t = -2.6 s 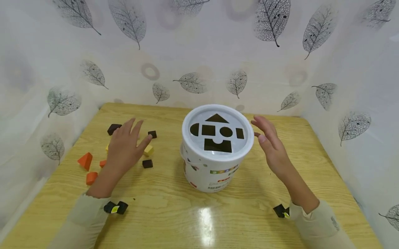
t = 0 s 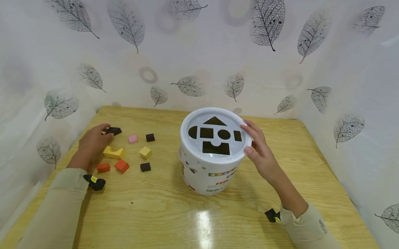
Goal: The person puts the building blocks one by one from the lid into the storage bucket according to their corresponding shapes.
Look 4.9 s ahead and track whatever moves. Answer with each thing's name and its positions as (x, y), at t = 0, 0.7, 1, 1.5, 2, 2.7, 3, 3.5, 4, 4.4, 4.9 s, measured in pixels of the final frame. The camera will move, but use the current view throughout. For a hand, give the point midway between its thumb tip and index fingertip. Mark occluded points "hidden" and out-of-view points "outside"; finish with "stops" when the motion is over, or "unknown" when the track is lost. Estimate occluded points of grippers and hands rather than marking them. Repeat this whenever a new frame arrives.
dark brown triangular block: (113, 131) (114, 131) (116, 128) (128, 123) (147, 114) (186, 109) (202, 111) (216, 115) (217, 120) hidden hidden
left hand: (110, 129) (111, 129) (113, 126) (126, 121) (144, 113) (185, 108) (200, 110) (214, 115) (216, 119) (216, 119) (203, 110)

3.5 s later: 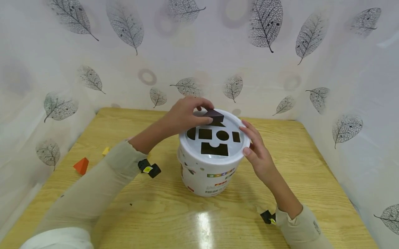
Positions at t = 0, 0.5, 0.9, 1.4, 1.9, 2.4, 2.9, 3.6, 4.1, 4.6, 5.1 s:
left hand: (212, 116) (215, 120) (214, 120) (201, 111) (174, 115) (156, 126) (148, 132) (151, 136) (151, 139) (151, 136) (152, 133)

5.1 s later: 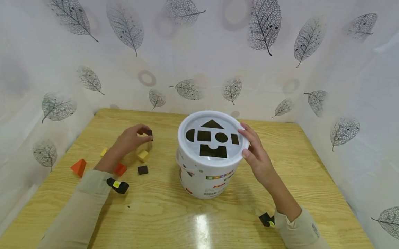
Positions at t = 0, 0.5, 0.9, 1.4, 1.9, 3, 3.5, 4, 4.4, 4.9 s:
dark brown rectangular block: (150, 135) (156, 122) (166, 116) (185, 116) (210, 121) (237, 134) (238, 135) hidden hidden hidden
left hand: (151, 134) (156, 123) (167, 118) (187, 118) (212, 122) (239, 135) (239, 135) (235, 134) (217, 126) (189, 125)

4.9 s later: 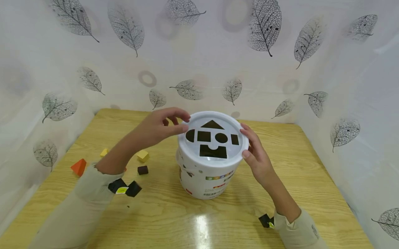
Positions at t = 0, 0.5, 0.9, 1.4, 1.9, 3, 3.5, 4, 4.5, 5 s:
yellow cube block: (143, 156) (143, 156) (143, 156) (143, 156) (143, 156) (144, 156) (145, 156) (147, 151) (149, 142) (157, 127)
left hand: (189, 125) (166, 134) (152, 142) (143, 150) (142, 153) (144, 156) (145, 156) (147, 150) (149, 141) (157, 126)

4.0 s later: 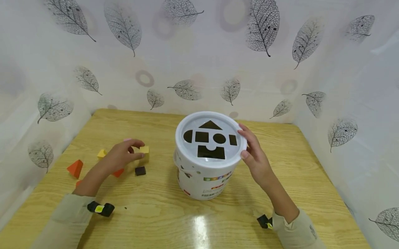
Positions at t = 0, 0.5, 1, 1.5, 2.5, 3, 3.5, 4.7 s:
yellow cube block: (144, 151) (146, 142) (154, 127) (179, 124) (203, 133) hidden hidden hidden
left hand: (144, 150) (147, 142) (154, 127) (180, 123) (204, 135) (200, 131) (177, 130) (139, 162)

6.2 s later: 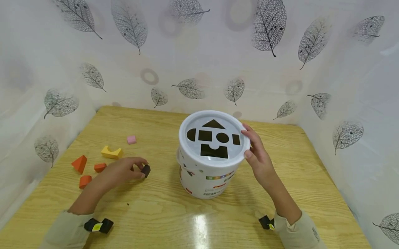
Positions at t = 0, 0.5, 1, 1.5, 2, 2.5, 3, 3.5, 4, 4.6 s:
dark brown rectangular block: (146, 170) (147, 165) (150, 160) (151, 150) (162, 132) (192, 127) (222, 132) (237, 135) (238, 136) hidden
left hand: (146, 170) (147, 165) (151, 160) (152, 151) (164, 133) (194, 128) (224, 132) (239, 136) (241, 136) (236, 134)

